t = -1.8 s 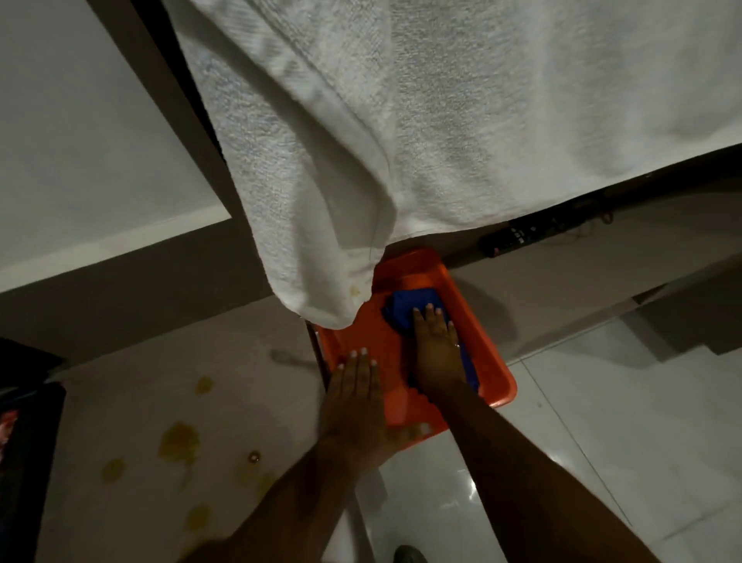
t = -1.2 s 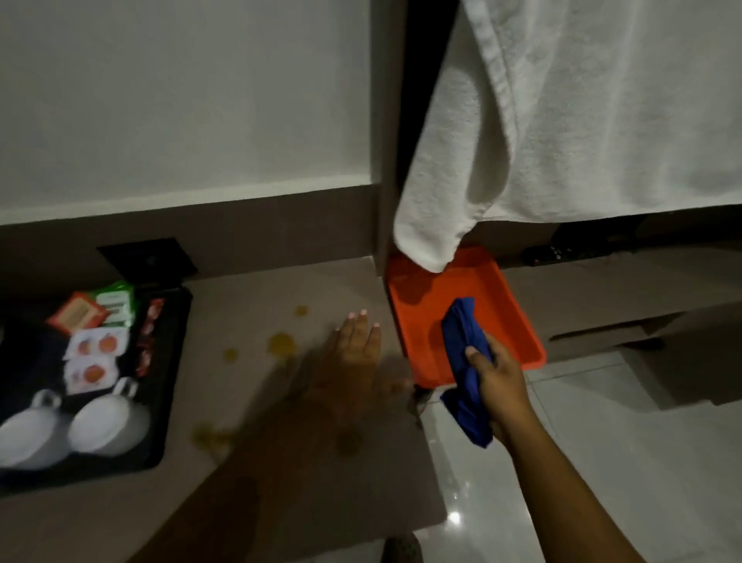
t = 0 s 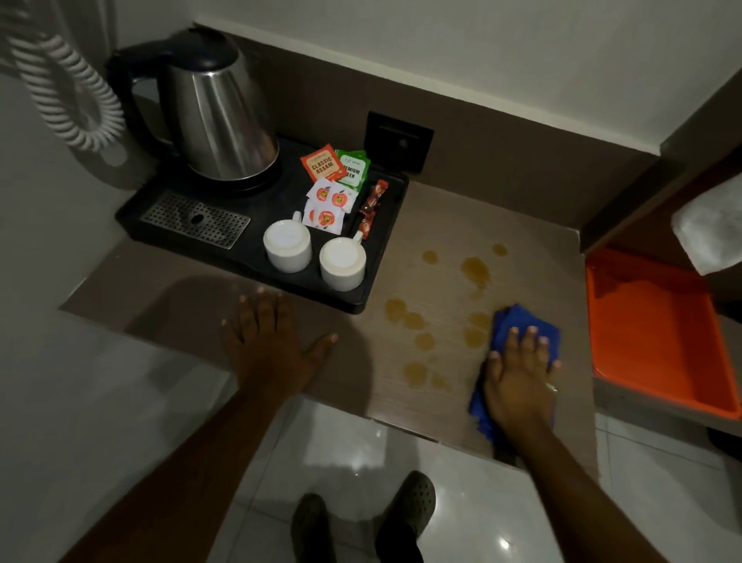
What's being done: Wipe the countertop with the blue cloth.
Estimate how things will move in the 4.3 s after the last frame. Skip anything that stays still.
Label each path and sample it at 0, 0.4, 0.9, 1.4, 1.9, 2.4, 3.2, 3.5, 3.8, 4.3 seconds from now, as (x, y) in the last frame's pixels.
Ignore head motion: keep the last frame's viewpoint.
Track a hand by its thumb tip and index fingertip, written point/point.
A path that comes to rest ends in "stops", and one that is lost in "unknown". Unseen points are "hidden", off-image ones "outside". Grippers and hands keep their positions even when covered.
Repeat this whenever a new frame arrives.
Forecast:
blue cloth: (516, 366) (520, 377) (520, 367) (530, 352) (524, 333) (533, 309) (494, 299) (542, 279) (462, 268) (494, 235)
left hand: (333, 334)/(279, 295) (330, 330)/(276, 294) (328, 330)/(275, 294) (328, 329)/(275, 296) (333, 323)/(273, 292) (336, 321)/(273, 291) (337, 319)/(275, 294) stops
right hand: (498, 353)/(519, 330) (501, 356)/(525, 334) (504, 350)/(529, 328) (514, 336)/(534, 312) (508, 320)/(529, 298) (519, 293)/(545, 278) (479, 291)/(489, 264) (529, 267)/(551, 253) (448, 260)/(455, 235) (483, 222)/(510, 216)

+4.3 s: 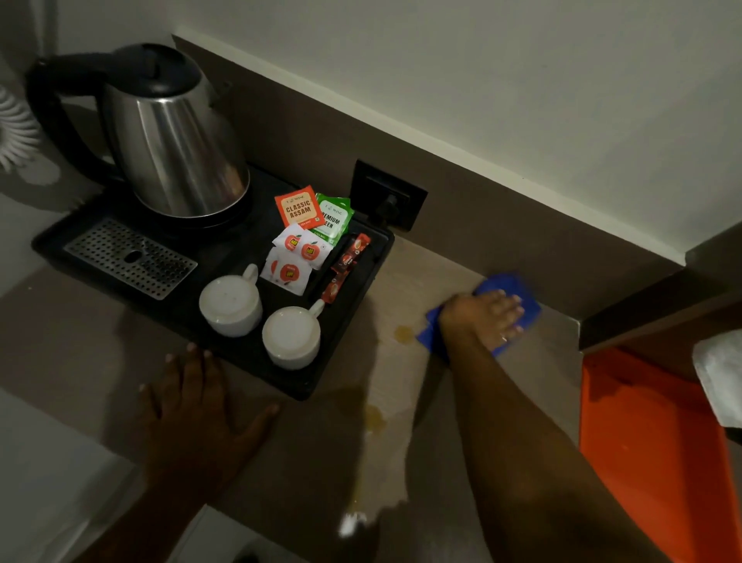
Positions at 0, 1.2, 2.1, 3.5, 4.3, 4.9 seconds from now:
blue cloth: (482, 316) (482, 327) (364, 449) (340, 478) (473, 478) (491, 562)
right hand: (472, 300)/(504, 296) (473, 322)/(486, 295) (350, 455)/(348, 402) (312, 470)/(350, 421) (453, 466)/(487, 432) outside/(504, 512)

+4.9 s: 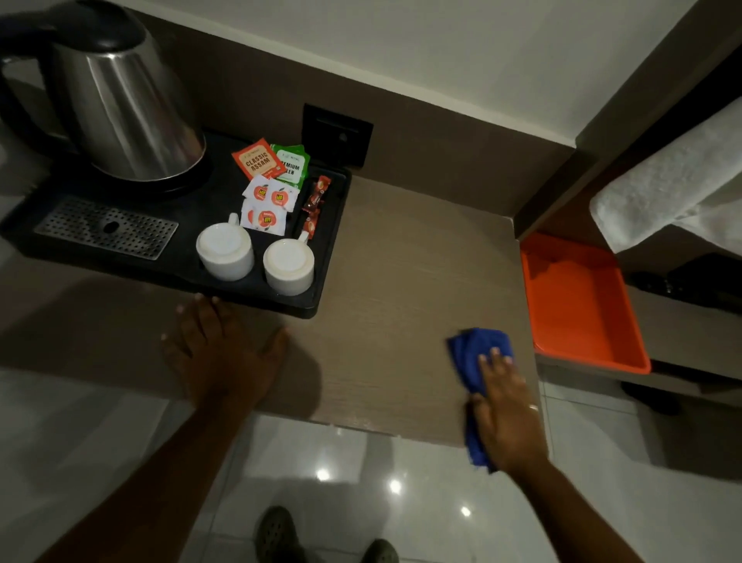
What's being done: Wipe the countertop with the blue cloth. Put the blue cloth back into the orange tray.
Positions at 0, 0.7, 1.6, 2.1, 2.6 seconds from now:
blue cloth: (483, 389) (487, 358) (469, 255) (432, 327) (647, 362)
left hand: (284, 333)/(216, 307) (285, 331)/(217, 308) (284, 326)/(213, 299) (308, 365)/(259, 358) (532, 352)/(511, 283)
right hand: (476, 394)/(485, 356) (468, 350)/(492, 325) (454, 253)/(468, 235) (446, 302)/(431, 289) (672, 356)/(665, 350)

